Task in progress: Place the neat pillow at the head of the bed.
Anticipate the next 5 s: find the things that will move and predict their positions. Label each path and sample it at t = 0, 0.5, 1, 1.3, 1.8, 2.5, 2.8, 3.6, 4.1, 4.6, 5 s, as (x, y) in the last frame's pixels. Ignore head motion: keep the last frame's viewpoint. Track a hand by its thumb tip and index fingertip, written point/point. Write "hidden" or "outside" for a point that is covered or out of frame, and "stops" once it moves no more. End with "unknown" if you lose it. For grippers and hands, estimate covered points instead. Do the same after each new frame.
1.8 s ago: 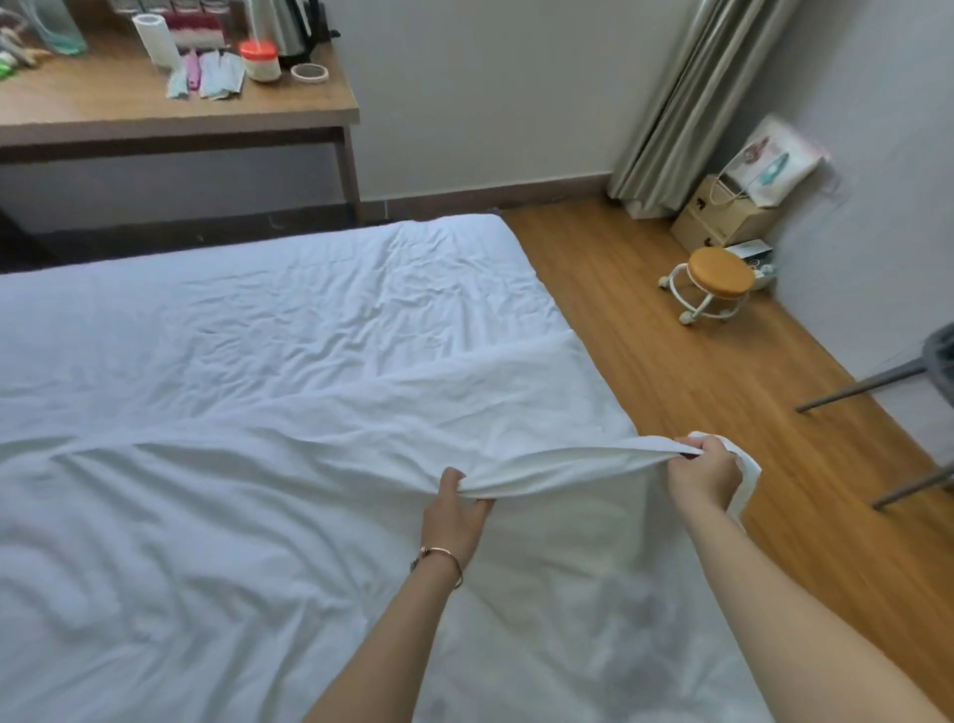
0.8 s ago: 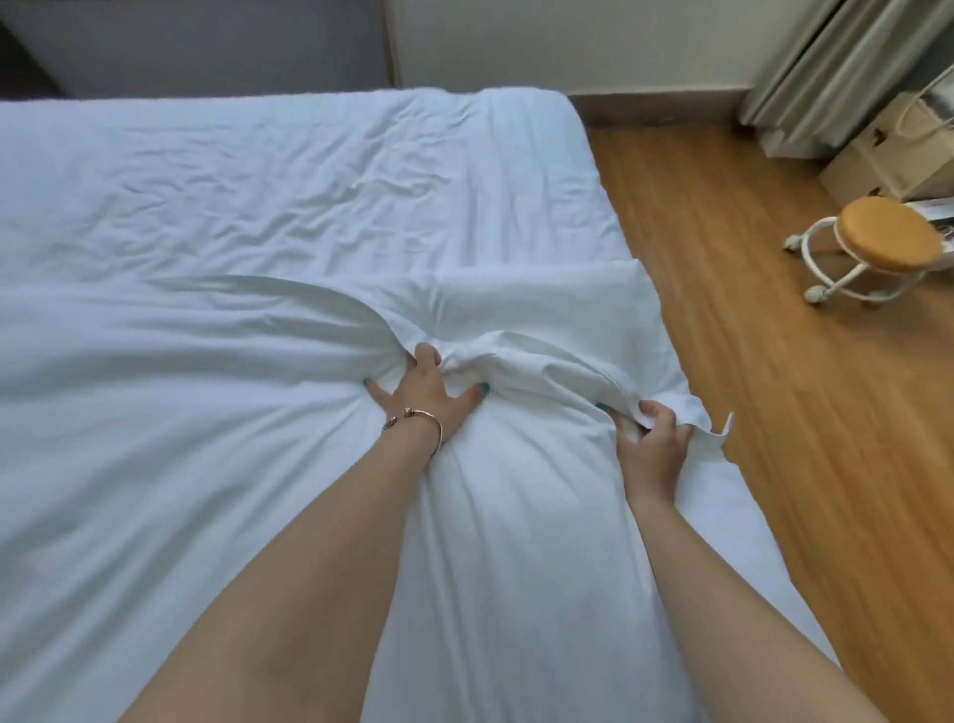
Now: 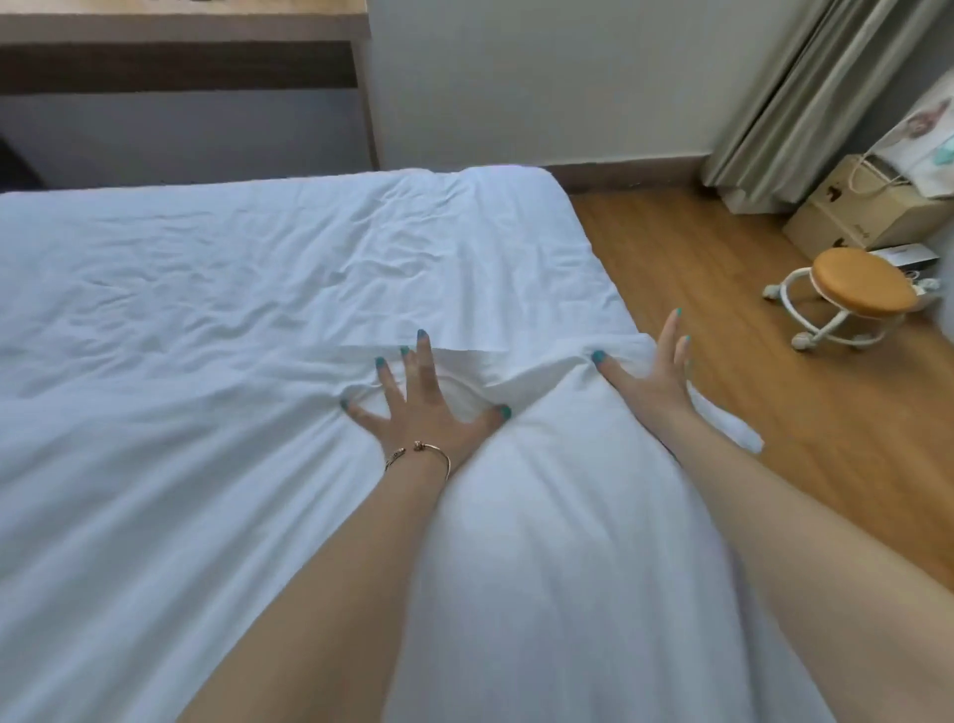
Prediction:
white duvet: (253, 522) (259, 529) (192, 599) (189, 624) outside outside outside outside outside (351, 707) (355, 687)
left hand: (506, 400)/(422, 334) (504, 390)/(450, 341) (490, 484)/(418, 438) (480, 476)/(410, 432) outside outside outside outside outside outside outside
right hand: (595, 349)/(672, 315) (583, 359)/(611, 341) (532, 450)/(527, 395) (545, 414)/(552, 370) outside/(544, 672) outside outside outside outside outside outside

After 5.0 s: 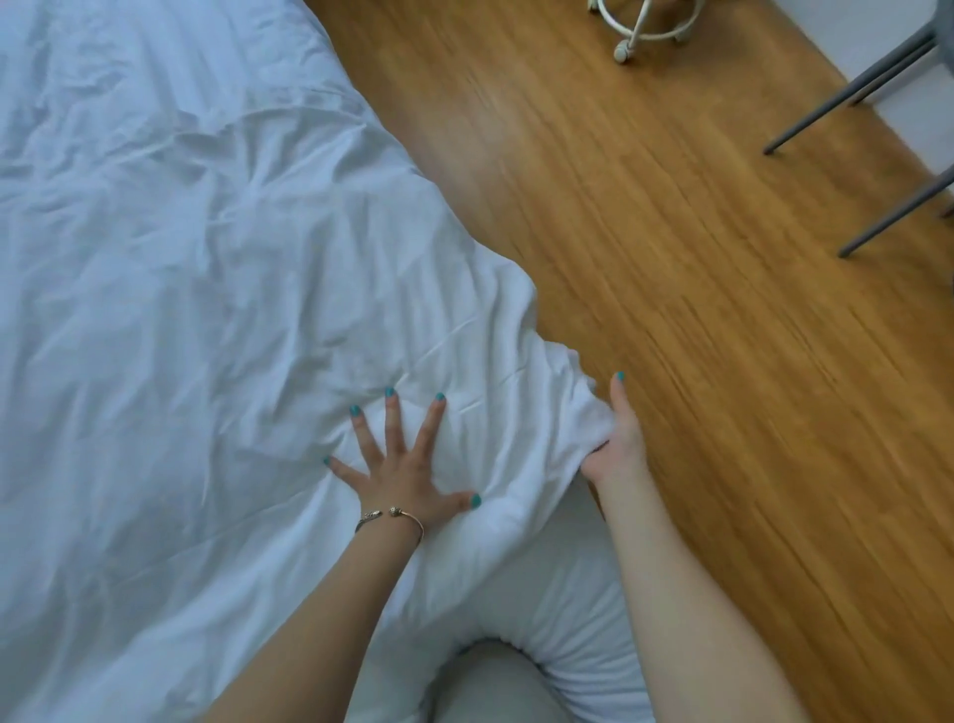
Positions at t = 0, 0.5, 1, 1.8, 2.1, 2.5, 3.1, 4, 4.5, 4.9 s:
white duvet: (209, 402) (187, 416) (124, 467) outside outside outside outside outside outside outside
left hand: (482, 495)/(437, 394) (479, 496)/(436, 396) (486, 285)/(397, 234) outside outside outside outside outside outside outside
right hand: (602, 366)/(561, 376) (530, 374)/(533, 365) (449, 463)/(444, 422) outside outside outside outside outside outside outside

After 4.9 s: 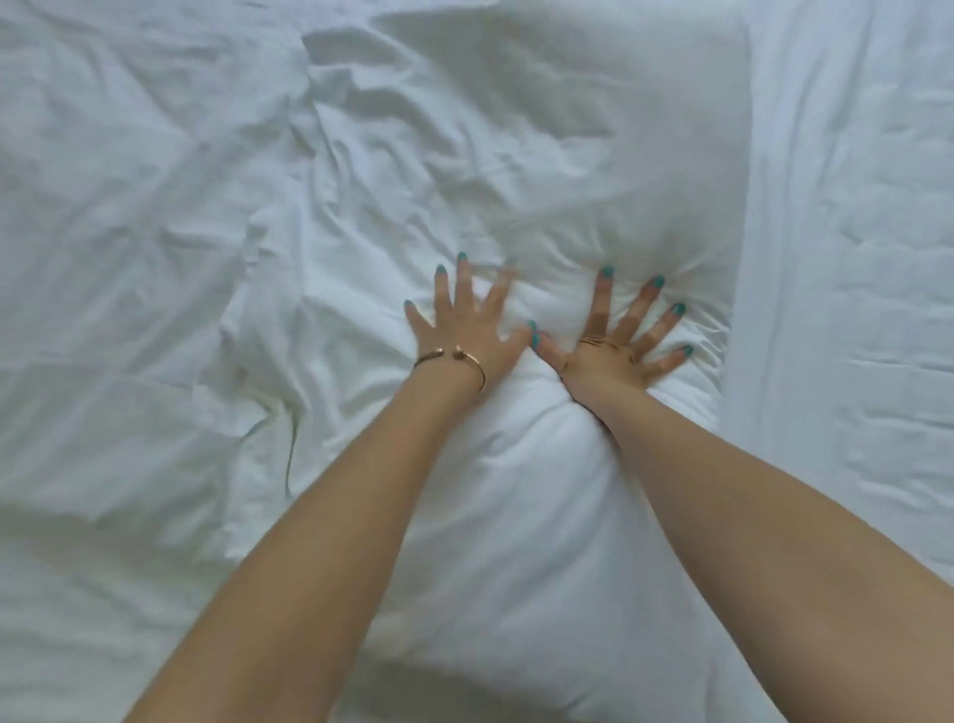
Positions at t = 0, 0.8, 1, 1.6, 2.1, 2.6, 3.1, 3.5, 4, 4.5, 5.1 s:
white duvet: (298, 313) (274, 282) (232, 308) (178, 304) (177, 311) (199, 308) (301, 265) (301, 265) (301, 265) outside outside
left hand: (531, 320)/(511, 263) (401, 413)/(373, 354) (355, 444)/(361, 380) (177, 497)/(178, 499) (201, 477)/(187, 473) (337, 521)/(318, 457) (182, 522)/(197, 468) outside outside outside outside
right hand: (523, 329)/(609, 269) (523, 322)/(586, 281) (383, 456)/(430, 408) (304, 545)/(329, 495) (336, 558)/(358, 509) (477, 587)/(500, 522) (283, 549)/(319, 504) outside/(32, 396) outside outside outside

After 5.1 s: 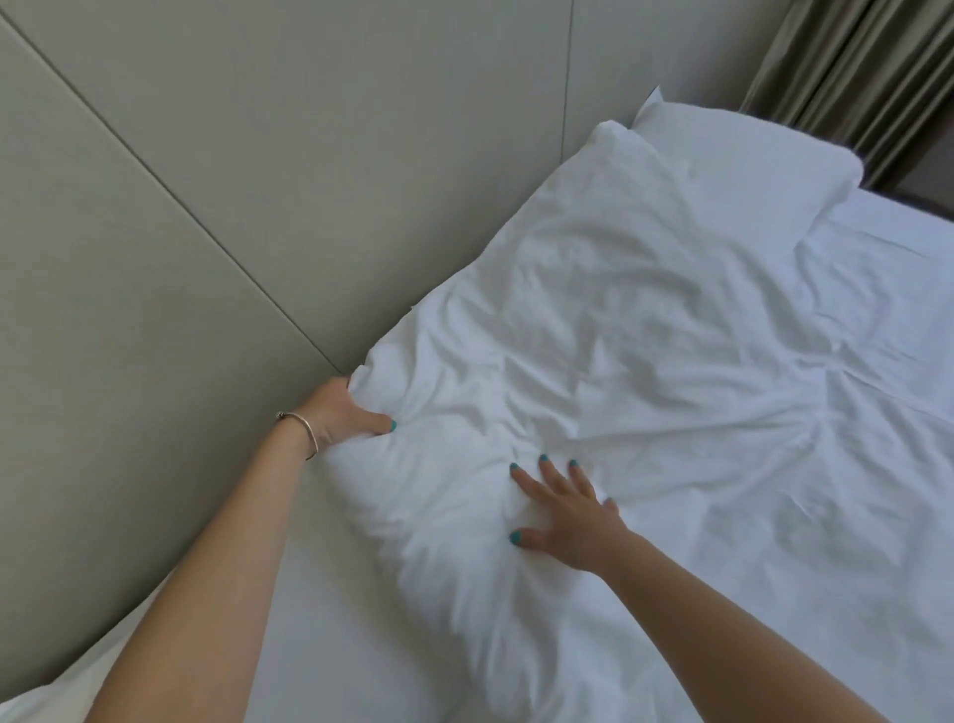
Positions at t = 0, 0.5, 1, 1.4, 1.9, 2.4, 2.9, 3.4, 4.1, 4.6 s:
white duvet: (686, 447) outside outside outside outside outside outside outside outside outside
left hand: (397, 426)/(387, 406) (815, 664)/(889, 591) outside outside outside outside outside outside outside outside
right hand: (511, 530)/(515, 461) (850, 512)/(865, 427) outside outside outside outside outside outside unknown

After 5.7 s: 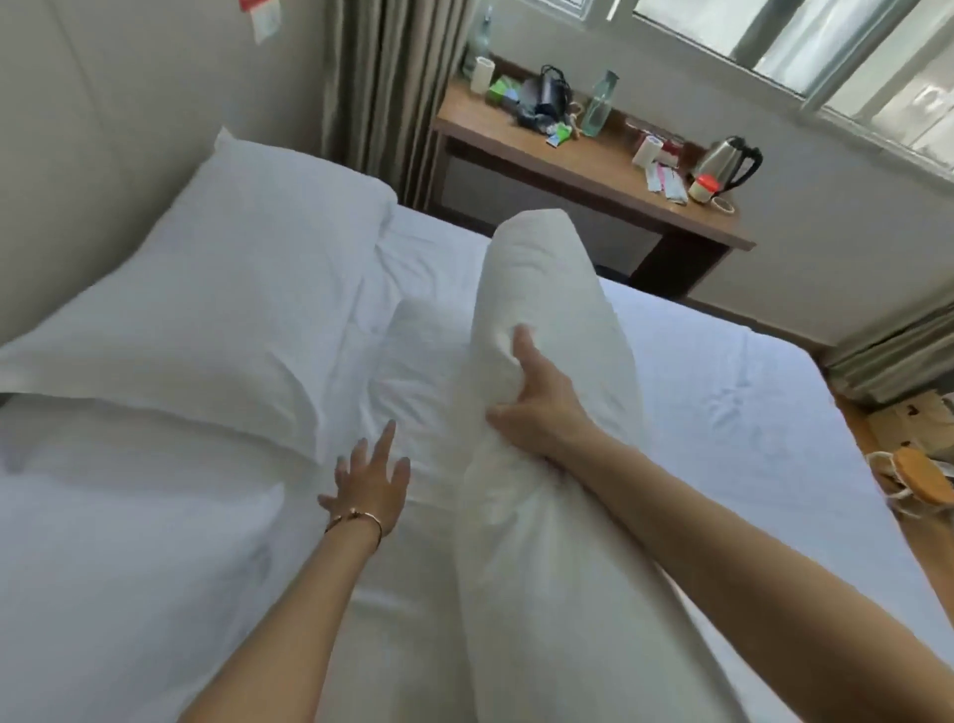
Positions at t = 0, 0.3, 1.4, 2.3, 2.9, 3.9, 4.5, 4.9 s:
white duvet: (537, 492) (457, 499) (449, 429) (475, 435) (545, 514) (520, 520) (480, 524) (632, 555)
left hand: (405, 458)/(391, 423) (390, 498)/(348, 448) (381, 503)/(357, 471) (369, 518)/(355, 484) (434, 571)/(408, 523) (450, 693)/(391, 604) outside/(386, 622) outside
right hand: (497, 410)/(523, 322) (383, 456)/(377, 414) (380, 400)/(387, 364) (420, 505)/(441, 464) (490, 614)/(496, 562) (462, 707)/(516, 601) (461, 701)/(524, 654) outside/(90, 711)

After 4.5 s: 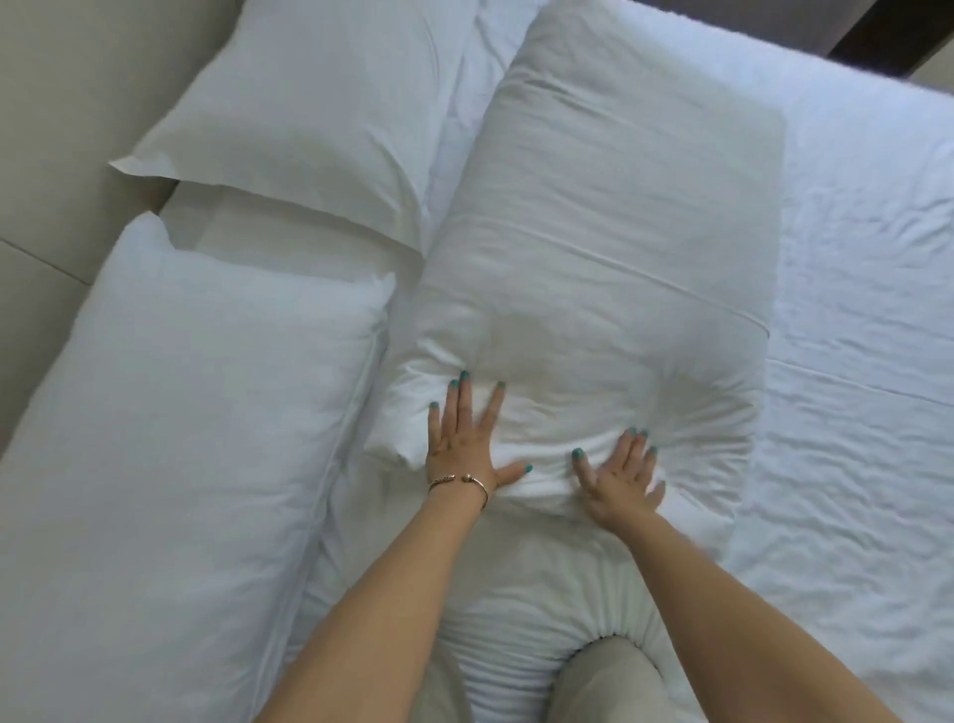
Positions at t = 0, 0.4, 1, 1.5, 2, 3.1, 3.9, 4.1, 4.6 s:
white duvet: (596, 283) (787, 313) (787, 313) (787, 313) (787, 313) (787, 313) (787, 313) (787, 313) (667, 292)
white pillow: (171, 492) (171, 492) (205, 521) (199, 507) (207, 355) outside (886, 493) (894, 473) (894, 473)
left hand: (526, 463)/(495, 382) (212, 493)/(176, 439) (143, 501)/(1, 463) (79, 483)/(33, 466) outside outside (820, 474)/(804, 426) (693, 390)/(682, 327) (503, 408)/(455, 308)
right hand: (564, 455)/(628, 431) (248, 473)/(269, 399) (195, 495)/(290, 413) (169, 487)/(252, 396) (211, 222)/(276, 212) outside (922, 498)/outside (816, 442)/(844, 387) (677, 431)/(764, 399)

